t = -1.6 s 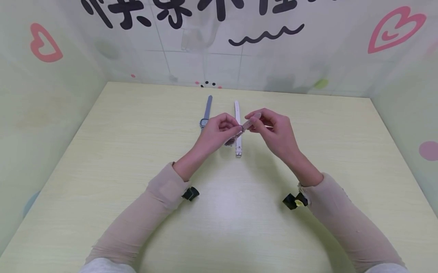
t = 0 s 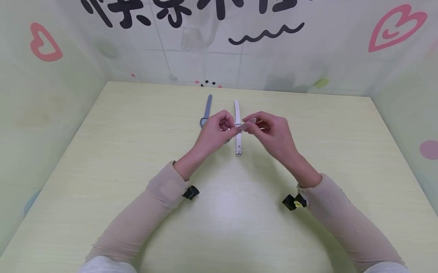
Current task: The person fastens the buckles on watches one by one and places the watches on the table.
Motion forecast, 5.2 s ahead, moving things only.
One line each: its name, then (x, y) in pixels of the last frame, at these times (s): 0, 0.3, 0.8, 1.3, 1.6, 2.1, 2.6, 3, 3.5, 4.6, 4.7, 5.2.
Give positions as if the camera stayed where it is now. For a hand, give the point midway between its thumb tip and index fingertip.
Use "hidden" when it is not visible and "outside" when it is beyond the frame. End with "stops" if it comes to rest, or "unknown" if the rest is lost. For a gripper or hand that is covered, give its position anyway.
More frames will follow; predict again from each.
right hand: (239, 123) (238, 124) (240, 122) (244, 120) (246, 118) (247, 119) (243, 123) (243, 125) (242, 128) (242, 130) stops

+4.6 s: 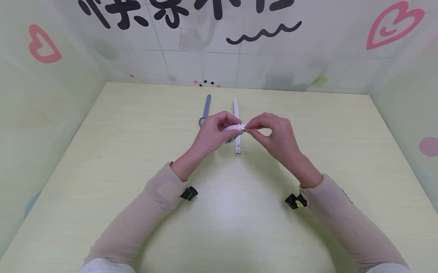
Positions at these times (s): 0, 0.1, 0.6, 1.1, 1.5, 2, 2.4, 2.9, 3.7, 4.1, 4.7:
left hand: (235, 127) (235, 128) (236, 130) (235, 129) (233, 129) (234, 127) (234, 130) (225, 129) (226, 128) (227, 130) (229, 134)

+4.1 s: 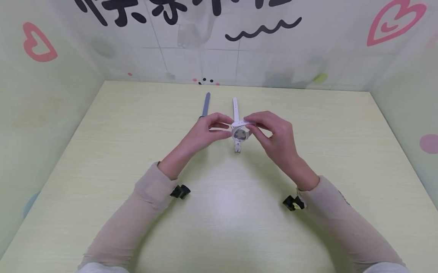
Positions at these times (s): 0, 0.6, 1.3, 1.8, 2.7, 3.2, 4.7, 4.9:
left hand: (226, 128) (228, 132) (228, 125) (229, 126) (230, 127) (233, 129) (224, 119) (224, 119)

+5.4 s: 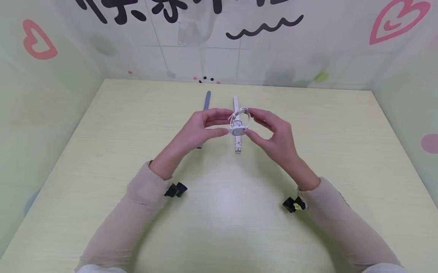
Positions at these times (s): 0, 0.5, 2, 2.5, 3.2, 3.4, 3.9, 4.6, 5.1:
white wristwatch: (239, 127) (233, 126) (222, 129) (221, 132) (220, 136) stops
left hand: (225, 121) (222, 121) (212, 126) (211, 129) (210, 133) (210, 134) (209, 135) (210, 133) (211, 131)
right hand: (240, 122) (235, 122) (221, 126) (220, 128) (219, 132) (219, 133) (218, 134) (221, 132) (226, 128)

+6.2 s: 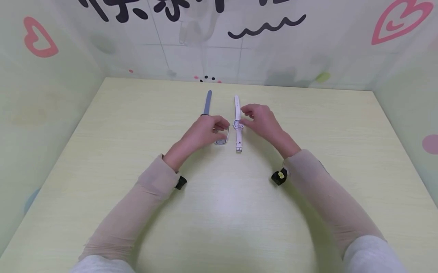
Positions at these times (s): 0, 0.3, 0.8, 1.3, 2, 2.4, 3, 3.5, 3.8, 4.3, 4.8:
white wristwatch: (238, 124) (238, 124) (238, 124) (240, 125) (241, 124) (243, 121) (247, 114) (246, 110) (242, 109) stops
left hand: (222, 132) (224, 134) (224, 135) (224, 135) (225, 135) (226, 135) (229, 133) (233, 132) (234, 129) (233, 121) (223, 111)
right hand: (233, 116) (233, 115) (231, 113) (234, 112) (238, 112) (241, 109) (245, 100) (245, 95) (243, 93) stops

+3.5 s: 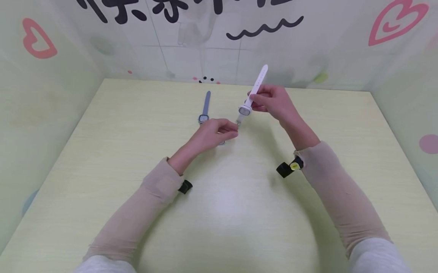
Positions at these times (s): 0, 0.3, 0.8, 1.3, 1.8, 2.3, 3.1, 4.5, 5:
white wristwatch: (244, 111) (241, 110) (236, 109) (239, 111) (239, 115) (240, 117) stops
left hand: (231, 132) (233, 130) (231, 122) (222, 112) (212, 107) (209, 105) (207, 103) (212, 102) (215, 105)
right hand: (244, 96) (242, 94) (237, 94) (239, 94) (240, 95) (240, 100) (239, 106) (235, 115) (234, 117)

